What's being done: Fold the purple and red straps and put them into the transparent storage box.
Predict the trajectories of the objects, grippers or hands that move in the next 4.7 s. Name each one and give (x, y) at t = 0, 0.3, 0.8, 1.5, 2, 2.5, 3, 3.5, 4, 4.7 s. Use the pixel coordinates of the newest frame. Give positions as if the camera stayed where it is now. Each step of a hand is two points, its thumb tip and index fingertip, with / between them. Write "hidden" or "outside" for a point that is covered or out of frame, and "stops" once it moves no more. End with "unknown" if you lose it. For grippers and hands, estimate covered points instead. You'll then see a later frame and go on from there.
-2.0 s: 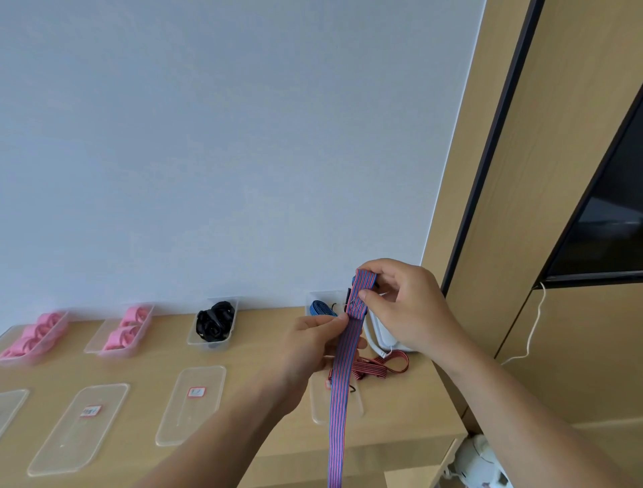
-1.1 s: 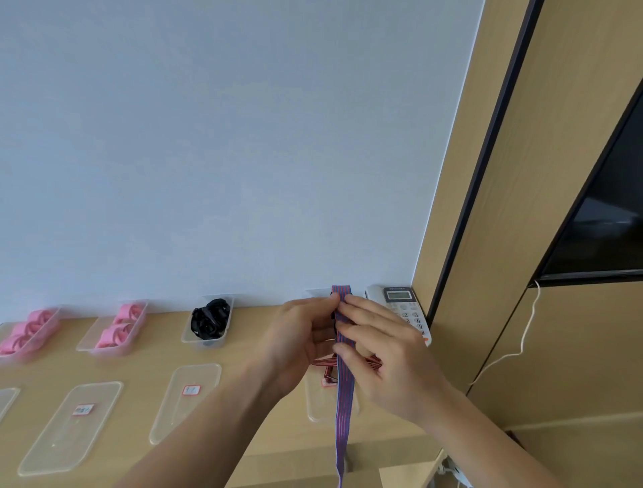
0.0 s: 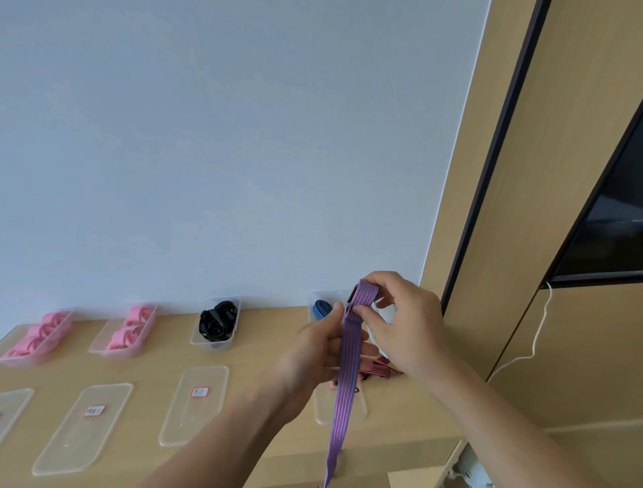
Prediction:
purple striped strap: (353, 332) (345, 346) (345, 350) (351, 333) (351, 346) (349, 343) (352, 326) (352, 332) (340, 360) (337, 390)
left hand: (341, 303)/(369, 339) (337, 296)/(363, 317) (348, 306)/(366, 319) (341, 303)/(362, 324) (342, 286)/(362, 311) (350, 313)/(359, 308) (353, 305)/(360, 318) (348, 296)/(361, 327) (343, 314)/(353, 332) (336, 363)/(341, 355)
right hand: (356, 305)/(362, 285) (352, 338)/(354, 327) (353, 334)/(344, 292) (366, 314)/(360, 287) (362, 335)/(350, 323) (355, 329)/(354, 293) (356, 310)/(358, 282) (365, 305)/(369, 285) (347, 351)/(355, 350) (335, 385)/(329, 340)

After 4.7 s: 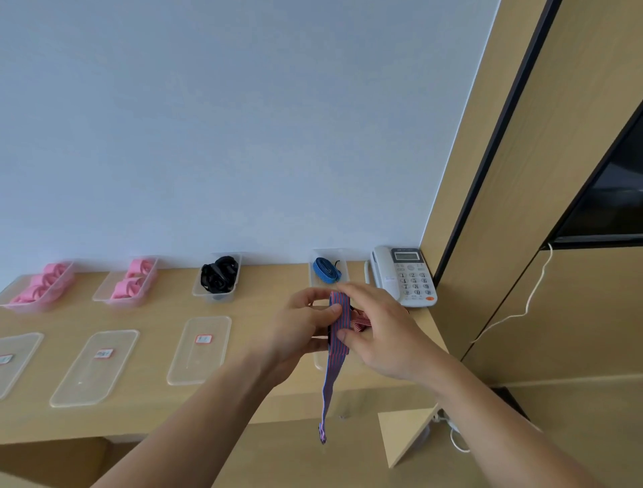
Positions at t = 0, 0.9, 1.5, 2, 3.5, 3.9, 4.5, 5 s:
purple striped strap: (339, 332) (355, 305) (346, 301) (345, 289) (341, 293) (336, 286) (338, 278) (315, 296)
left hand: (338, 308)/(343, 301) (354, 271)/(372, 313) (345, 252)/(360, 270) (352, 262)/(350, 247) (346, 251)/(356, 265) (347, 253)/(355, 258) (334, 253)/(355, 291) (318, 258)/(331, 267)
right hand: (336, 328)/(331, 286) (359, 291)/(356, 245) (360, 281)/(346, 272) (343, 273)/(343, 235) (346, 289)/(346, 283) (340, 281)/(340, 248) (345, 268)/(346, 232) (326, 298)/(318, 293)

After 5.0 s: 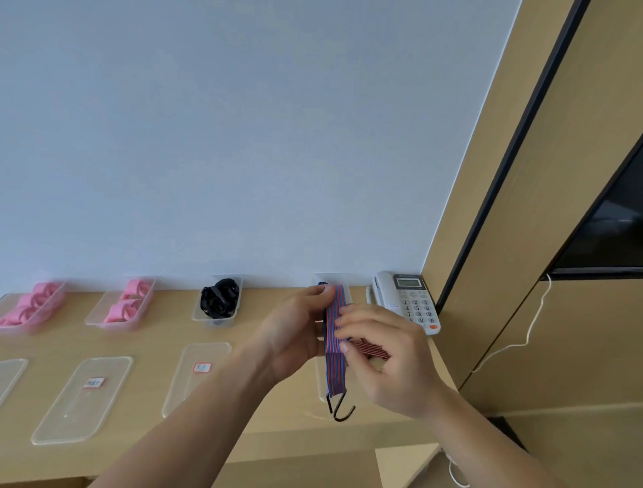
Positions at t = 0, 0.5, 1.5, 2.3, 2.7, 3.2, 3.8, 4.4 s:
purple striped strap: (335, 332) (335, 332) (281, 336) (328, 305) (328, 302) (325, 305) (327, 311) (331, 309)
left hand: (336, 291)/(348, 301) (338, 301)/(355, 315) (281, 317)/(288, 301) (334, 313)/(333, 287) (329, 309)/(325, 285) (324, 305)/(322, 295) stops
right hand: (348, 335)/(341, 331) (338, 326)/(334, 287) (280, 353)/(290, 319) (326, 316)/(329, 303) (332, 307)/(333, 297) (327, 305)/(337, 308) (322, 311)/(336, 309) (340, 304)/(339, 298)

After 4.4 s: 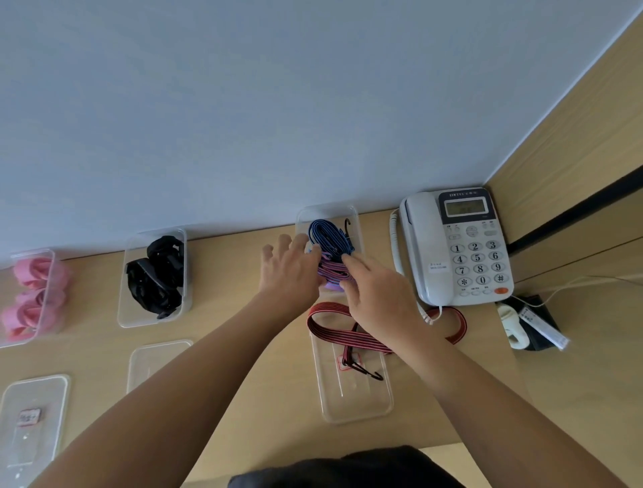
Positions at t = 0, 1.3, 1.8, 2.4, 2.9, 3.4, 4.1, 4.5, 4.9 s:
purple striped strap: (333, 273) (342, 260) (342, 260) (342, 260) (342, 260) (342, 260) (342, 260) (342, 260) hidden
red striped strap: (360, 340) (393, 477) outside hidden hidden hidden hidden hidden hidden
left hand: (322, 274)/(315, 247) outside/(345, 429) outside unknown
right hand: (344, 279)/(343, 263) (409, 439)/(371, 431) outside unknown

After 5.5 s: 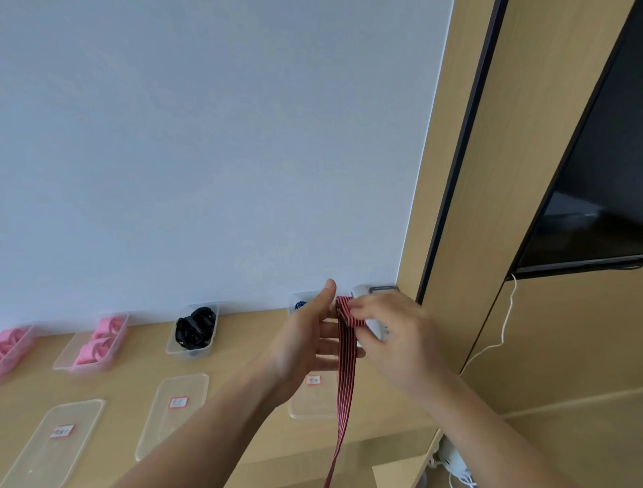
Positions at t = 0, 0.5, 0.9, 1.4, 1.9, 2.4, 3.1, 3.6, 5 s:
red striped strap: (347, 342) (340, 339) (338, 335) (341, 337) (331, 342) (338, 342) (344, 337) (333, 340) (328, 353)
left hand: (336, 283)/(362, 322) (338, 306)/(351, 305) (342, 309)/(349, 307) (329, 299)/(357, 335) (322, 287)/(342, 303) (343, 324)/(339, 302) (332, 290)/(361, 319) (333, 308)/(349, 316) (333, 319)/(346, 325)
right hand: (361, 320)/(354, 311) (346, 335)/(341, 327) (340, 323)/(336, 292) (346, 312)/(345, 295) (327, 342)/(333, 324) (342, 324)/(335, 297) (359, 320)/(355, 307) (345, 337)/(342, 322) (332, 343)/(330, 323)

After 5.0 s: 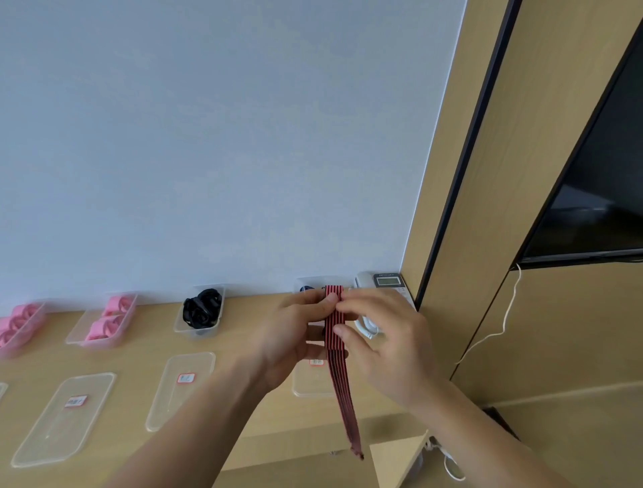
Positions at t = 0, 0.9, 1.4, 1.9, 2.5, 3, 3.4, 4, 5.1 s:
red striped strap: (335, 330) (341, 323) (334, 322) (339, 322) (346, 316) (338, 327) (340, 325) (352, 312) (337, 326)
left hand: (341, 298)/(352, 304) (329, 274)/(354, 308) (333, 297)/(344, 291) (343, 307)/(341, 299) (342, 296)/(351, 315) (330, 276)/(352, 306) (341, 303)/(350, 306) (350, 295)/(358, 325) (343, 303)/(335, 284)
right hand: (339, 320)/(338, 301) (350, 308)/(342, 294) (342, 315)/(340, 308) (340, 312)/(334, 280) (344, 305)/(340, 275) (343, 315)/(339, 291) (352, 308)/(348, 296) (356, 300)/(349, 259) (340, 327)/(334, 288)

